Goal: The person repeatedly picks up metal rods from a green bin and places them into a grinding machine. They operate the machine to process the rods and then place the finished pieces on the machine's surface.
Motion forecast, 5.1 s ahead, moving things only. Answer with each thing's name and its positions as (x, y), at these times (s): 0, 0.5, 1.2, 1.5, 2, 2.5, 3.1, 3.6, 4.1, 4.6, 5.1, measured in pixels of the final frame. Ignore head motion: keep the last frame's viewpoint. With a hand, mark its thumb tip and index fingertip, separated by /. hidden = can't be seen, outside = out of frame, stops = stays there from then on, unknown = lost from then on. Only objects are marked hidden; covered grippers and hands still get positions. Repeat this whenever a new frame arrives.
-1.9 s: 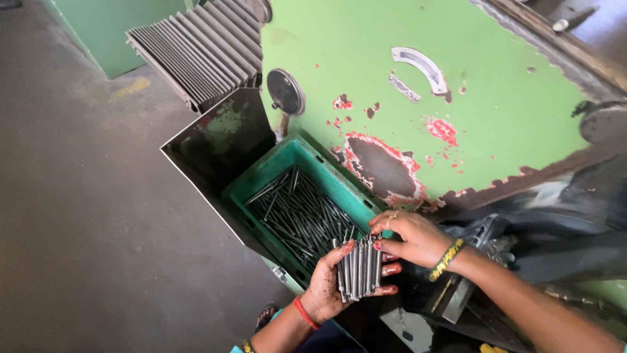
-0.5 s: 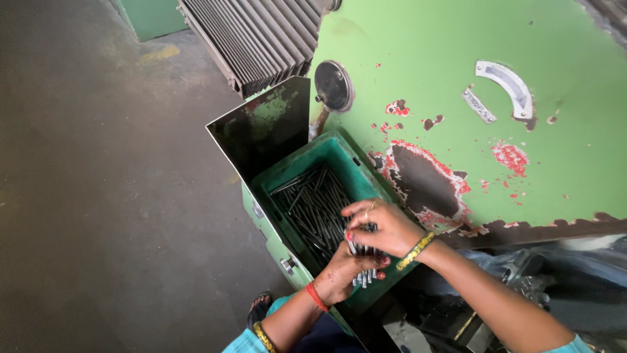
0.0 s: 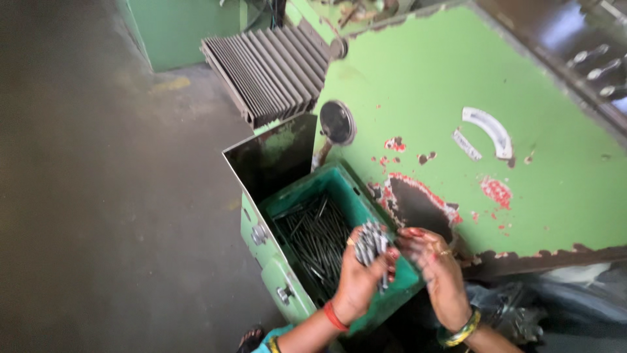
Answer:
bundle of metal rods: (373, 249) (405, 274) (374, 249) (374, 283) (399, 333) (403, 344) (415, 342) (429, 334) (426, 320) (427, 320) (432, 334)
left hand: (398, 253)/(387, 236) (428, 281)/(416, 252) (389, 251)/(386, 244) (385, 279)/(387, 284) (419, 341)/(420, 341) outside/(425, 352) outside/(433, 347) outside/(447, 345) (446, 329)/(446, 329) (445, 321)/(448, 326) (452, 344)/(451, 344)
right hand: (424, 254)/(408, 231) (416, 229)/(369, 226) (409, 237)/(391, 227) (474, 288)/(459, 268) outside/(456, 317) (455, 349)/(451, 327) (459, 335)/(454, 326) (466, 328)/(453, 310) outside/(461, 300) (456, 351)/(462, 327) (462, 347)/(460, 331)

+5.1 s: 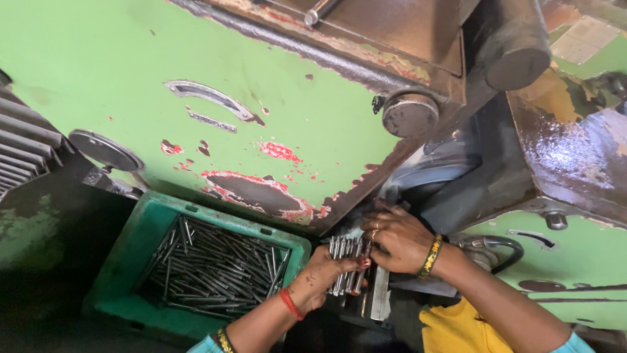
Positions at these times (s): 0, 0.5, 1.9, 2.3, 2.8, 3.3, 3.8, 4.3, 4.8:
left hand: (364, 261)/(365, 259) (372, 273)/(365, 272) (355, 247)/(359, 249) (359, 253)/(365, 254) (366, 261)/(367, 263) (376, 265)/(369, 258) (360, 241)/(360, 246) (362, 250)/(367, 252) (367, 257)/(369, 257)
right hand: (375, 254)/(369, 240) (375, 246)/(365, 238) (374, 265)/(370, 231) (376, 256)/(372, 233) (379, 244)/(374, 232) (372, 259)/(361, 224) (374, 278)/(370, 236) (376, 264)/(370, 227) (379, 252)/(371, 228)

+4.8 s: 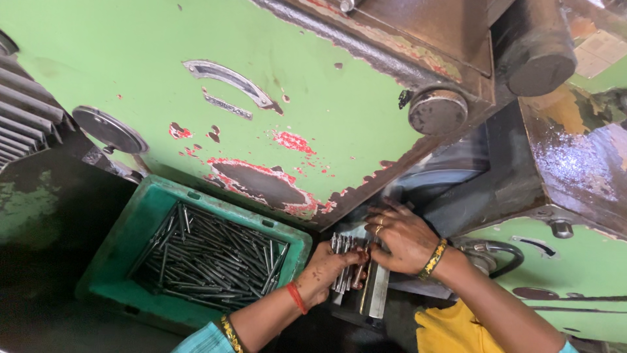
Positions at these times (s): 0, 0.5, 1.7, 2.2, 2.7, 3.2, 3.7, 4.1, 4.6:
bundle of metal rods: (346, 261) (347, 265) (261, 257) (304, 265) (337, 275) (344, 255) (337, 255) (337, 259) (343, 267)
left hand: (364, 256)/(366, 255) (376, 267)/(366, 264) (262, 247)/(269, 243) (310, 260)/(315, 258) (354, 274)/(355, 270) (364, 262)/(361, 252) (348, 248)/(350, 250) (350, 249)/(352, 252) (355, 261)/(357, 261)
right hand: (376, 252)/(369, 227) (378, 238)/(370, 232) (364, 262)/(362, 230) (368, 252)/(363, 230) (372, 244)/(365, 233) (365, 264)/(352, 219) (365, 272)/(361, 227) (370, 258)/(365, 225) (373, 248)/(368, 229)

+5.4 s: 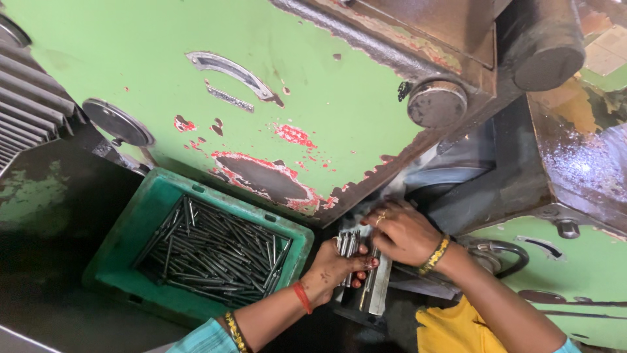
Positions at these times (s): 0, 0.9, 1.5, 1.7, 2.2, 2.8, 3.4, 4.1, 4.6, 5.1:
bundle of metal rods: (347, 257) (344, 254) (345, 260) (346, 263) (346, 258) (341, 249) (345, 255) (344, 258) (349, 243) (338, 245)
left hand: (374, 263)/(367, 255) (355, 244)/(361, 249) (366, 259)/(366, 257) (370, 266)/(363, 262) (374, 259)/(363, 254) (353, 237)/(352, 238) (362, 247)/(364, 250) (373, 261)/(363, 257) (372, 245)/(368, 242) (342, 231)/(350, 228)
right hand: (375, 239)/(364, 220) (371, 262)/(371, 225) (376, 246)/(373, 228) (376, 241)/(372, 227) (373, 248)/(362, 215) (370, 271)/(364, 223) (377, 251)/(372, 223) (382, 235)/(376, 227) (369, 283)/(358, 210) (374, 258)/(365, 216)

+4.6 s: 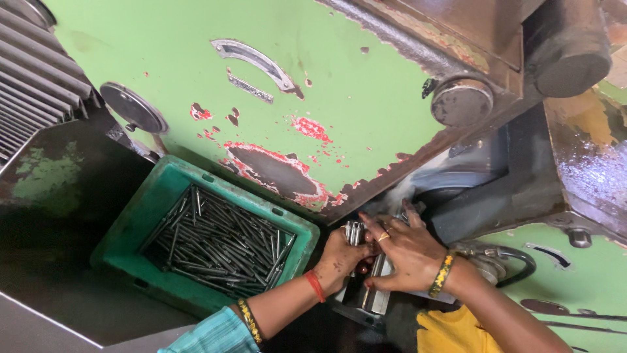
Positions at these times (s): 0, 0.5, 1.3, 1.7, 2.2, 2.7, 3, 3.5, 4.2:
bundle of metal rods: (353, 243) (341, 244) (296, 224) (288, 228) (325, 256) (354, 251) (336, 250) (263, 254) (338, 268)
single metal rod: hidden hidden hidden hidden (365, 257) (373, 272) hidden hidden hidden
left hand: (376, 246)/(371, 243) (347, 231)/(354, 228) (314, 225)/(313, 221) (310, 232)/(307, 226) (347, 264)/(348, 256) (374, 265)/(368, 258) (350, 240)/(353, 249) (271, 247)/(275, 244) (349, 260)/(353, 258)
right hand: (371, 283)/(364, 211) (377, 259)/(370, 217) (379, 249)/(373, 219) (382, 240)/(374, 221) (385, 230)/(373, 219) (379, 254)/(365, 220) (372, 274)/(367, 229) (371, 259)/(371, 228) (378, 245)/(377, 229)

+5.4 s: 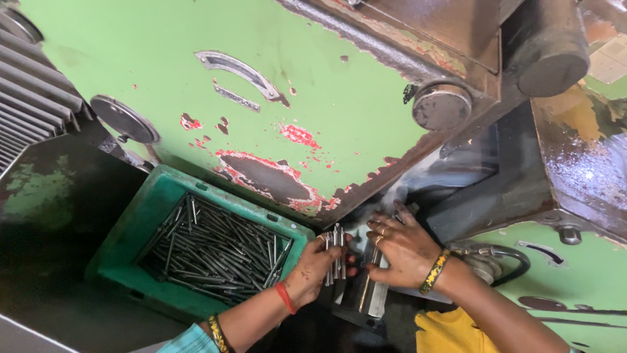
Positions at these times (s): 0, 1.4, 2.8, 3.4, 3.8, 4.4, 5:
bundle of metal rods: (335, 253) (349, 262) (283, 227) (330, 266) (350, 259) (264, 238) (281, 257)
left hand: (342, 247)/(349, 240) (376, 268)/(364, 263) (296, 230)/(297, 221) (349, 276)/(347, 269) (368, 271)/(361, 265) (264, 220)/(269, 219) (280, 249)/(289, 242)
right hand: (372, 271)/(372, 235) (383, 237)/(372, 229) (374, 253)/(364, 210) (378, 239)/(365, 214) (375, 237)/(359, 212) (367, 269)/(359, 223) (370, 256)/(363, 227)

